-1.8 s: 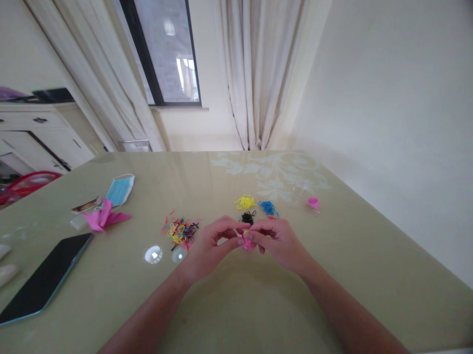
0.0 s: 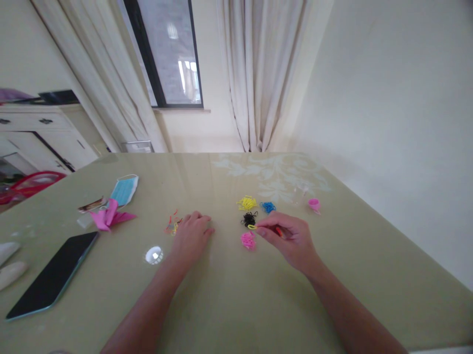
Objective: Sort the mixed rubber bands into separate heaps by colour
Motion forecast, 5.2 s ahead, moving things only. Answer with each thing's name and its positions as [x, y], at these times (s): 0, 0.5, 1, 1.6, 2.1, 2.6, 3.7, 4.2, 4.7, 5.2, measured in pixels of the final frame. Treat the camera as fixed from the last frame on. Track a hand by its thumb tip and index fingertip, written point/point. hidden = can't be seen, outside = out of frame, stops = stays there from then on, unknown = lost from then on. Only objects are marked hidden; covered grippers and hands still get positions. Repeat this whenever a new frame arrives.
yellow rubber band: [252, 227] [252, 200] hidden hidden hidden hidden hidden hidden hidden hidden
black rubber band: hidden hidden [213, 207] [240, 223] [249, 215] hidden hidden hidden hidden hidden
black rubber band: hidden hidden hidden hidden hidden [233, 218] [253, 213] [248, 218] hidden hidden
left hand: [209, 226]/[211, 222] [201, 221]/[208, 223] [212, 210]/[217, 210] [230, 217]/[231, 218] [211, 218]/[213, 221] [230, 220]/[233, 217] [203, 219]/[205, 223] [220, 216]/[223, 217] [235, 223]/[233, 220] [238, 225]/[234, 221]
right hand: [257, 228]/[256, 231] [254, 199]/[253, 201] [257, 197]/[253, 199] [248, 219]/[245, 222] [251, 213]/[248, 214] [250, 217]/[245, 217] [255, 213]/[252, 209] [251, 218]/[246, 216] [239, 227]/[236, 222] [240, 226]/[237, 227]

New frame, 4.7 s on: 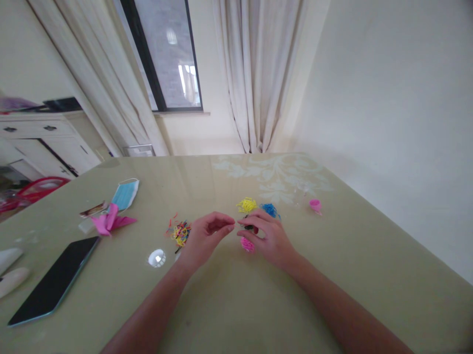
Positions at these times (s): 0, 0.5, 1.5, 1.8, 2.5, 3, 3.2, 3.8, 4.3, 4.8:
pink rubber band: [235, 223] [237, 227] [252, 214] [249, 235] hidden hidden hidden hidden hidden hidden
pink rubber band: hidden hidden hidden hidden [231, 224] [237, 230] [244, 226] [248, 235] [248, 239] hidden
yellow rubber band: hidden hidden hidden hidden hidden hidden hidden hidden [198, 215] [236, 227]
left hand: [235, 226]/[233, 223] [237, 227]/[234, 224] [198, 224]/[200, 224] [199, 221]/[203, 225] [231, 220]/[231, 224] [230, 222]/[232, 227] [198, 218]/[200, 218] [179, 222]/[186, 224] [193, 212]/[196, 214] [237, 227]/[233, 226]
right hand: [239, 230]/[236, 225] [240, 229]/[237, 229] [257, 216]/[252, 214] [250, 235]/[246, 236] [241, 236]/[239, 227] [243, 229]/[239, 231] [250, 224]/[245, 225] [248, 232]/[248, 236] [249, 238]/[245, 241] [239, 234]/[239, 229]

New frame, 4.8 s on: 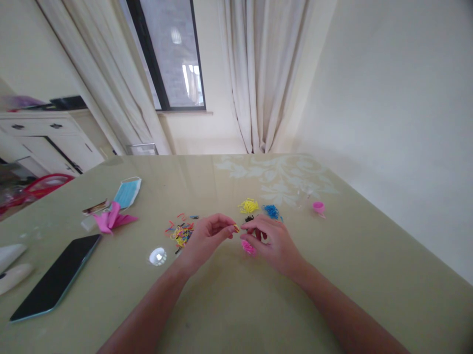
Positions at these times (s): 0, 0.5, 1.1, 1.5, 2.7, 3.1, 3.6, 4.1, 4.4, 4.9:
yellow rubber band: [237, 228] [241, 232] [257, 212] [258, 202] hidden hidden hidden hidden hidden hidden
red rubber band: hidden hidden hidden hidden [248, 223] [261, 215] [279, 227] hidden hidden hidden
red rubber band: hidden hidden hidden hidden hidden hidden hidden [234, 223] [241, 234] [242, 233]
left hand: [238, 228]/[234, 227] [241, 230]/[238, 229] [206, 222]/[207, 224] [208, 220]/[210, 222] [211, 215]/[215, 215] [184, 215]/[188, 218] [186, 208]/[189, 211] [234, 224]/[230, 220] [243, 230]/[238, 230] [243, 228]/[239, 231]
right hand: [240, 235]/[240, 230] [245, 234]/[244, 236] [259, 212]/[258, 214] [260, 202]/[257, 206] [252, 220]/[250, 224] [266, 213]/[264, 217] [281, 225]/[280, 230] [282, 226]/[283, 230] [247, 234]/[251, 230] [244, 232]/[243, 235]

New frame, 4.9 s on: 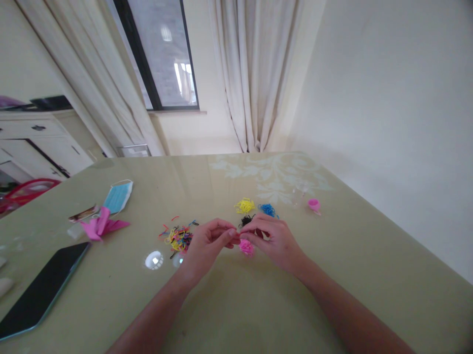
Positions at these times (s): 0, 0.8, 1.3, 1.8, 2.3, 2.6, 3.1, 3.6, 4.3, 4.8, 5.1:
red rubber band: [239, 234] [260, 216] [270, 223] hidden hidden hidden hidden hidden hidden hidden hidden
red rubber band: hidden hidden hidden [211, 210] [238, 235] [238, 234] [240, 235] [277, 224] [277, 227] hidden hidden
black rubber band: hidden hidden hidden hidden hidden hidden hidden hidden hidden [224, 222] [239, 239]
left hand: [239, 229]/[235, 232] [171, 223]/[178, 223] [173, 219]/[179, 222] [209, 209]/[208, 207] [237, 230]/[234, 233] [237, 231]/[234, 234] [237, 232]/[236, 231] [200, 225]/[203, 226] [194, 223]/[199, 225] [222, 222]/[222, 219] [237, 234]/[233, 235]
right hand: [240, 233]/[240, 236] [266, 218]/[263, 218] [273, 220]/[271, 224] [274, 221]/[275, 226] [239, 239]/[241, 238] [243, 235]/[243, 237] [244, 238]/[247, 245] [279, 223]/[279, 231] [281, 226]/[280, 233] [269, 218]/[276, 226] [241, 242]/[244, 239]

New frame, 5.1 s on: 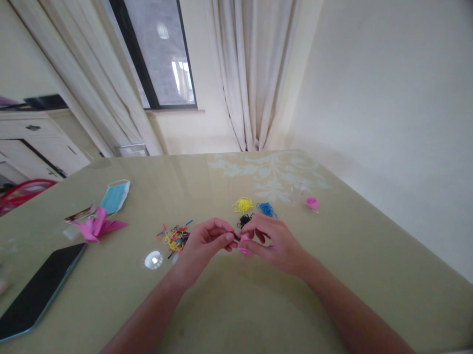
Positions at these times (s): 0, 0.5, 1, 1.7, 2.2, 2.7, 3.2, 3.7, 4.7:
black rubber band: [237, 238] [242, 231] [247, 221] hidden hidden hidden hidden hidden hidden
blue rubber band: hidden hidden hidden [231, 223] [237, 229] [252, 214] [268, 197] [268, 202] hidden
left hand: [235, 233]/[232, 235] [223, 222]/[225, 226] [186, 222]/[191, 226] [227, 226]/[229, 224] [233, 232]/[235, 228] [198, 212]/[200, 208] [174, 219]/[176, 223] [173, 220]/[177, 223] [223, 220]/[220, 221]
right hand: [239, 241]/[242, 238] [246, 231]/[245, 238] [250, 220]/[249, 223] [245, 225]/[242, 224] [240, 231]/[237, 231] [258, 215]/[255, 215] [273, 201]/[272, 200] [271, 203]/[271, 202] [254, 214]/[249, 211]

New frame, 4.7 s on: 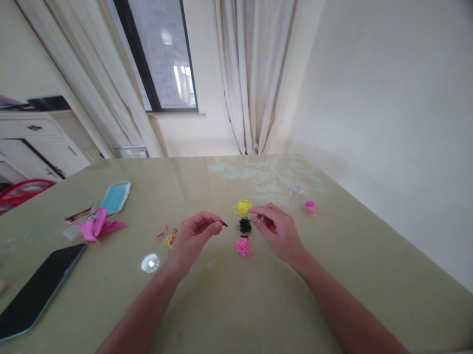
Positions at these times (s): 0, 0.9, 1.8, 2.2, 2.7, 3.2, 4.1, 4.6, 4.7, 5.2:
black rubber band: [224, 224] [258, 213] [247, 224] hidden hidden hidden hidden hidden hidden hidden
red rubber band: hidden hidden [195, 209] [222, 222] [236, 233] [266, 212] hidden hidden hidden hidden
red rubber band: hidden hidden hidden hidden hidden hidden [189, 206] [232, 230] [236, 233] [274, 217]
left hand: [223, 222]/[220, 223] [186, 224]/[189, 225] [195, 212]/[196, 211] [222, 222]/[220, 222] [238, 235]/[234, 233] [171, 227]/[177, 224] [189, 206]/[187, 205] [229, 230]/[225, 226] [232, 233]/[228, 230] [202, 236]/[204, 231]
right hand: [253, 217]/[248, 213] [262, 215]/[256, 217] [251, 223]/[247, 224] [252, 220]/[248, 220] [241, 234]/[238, 234] [269, 210]/[267, 213] [272, 224]/[275, 229] [239, 242]/[237, 232] [239, 239]/[238, 234] [276, 215]/[276, 220]

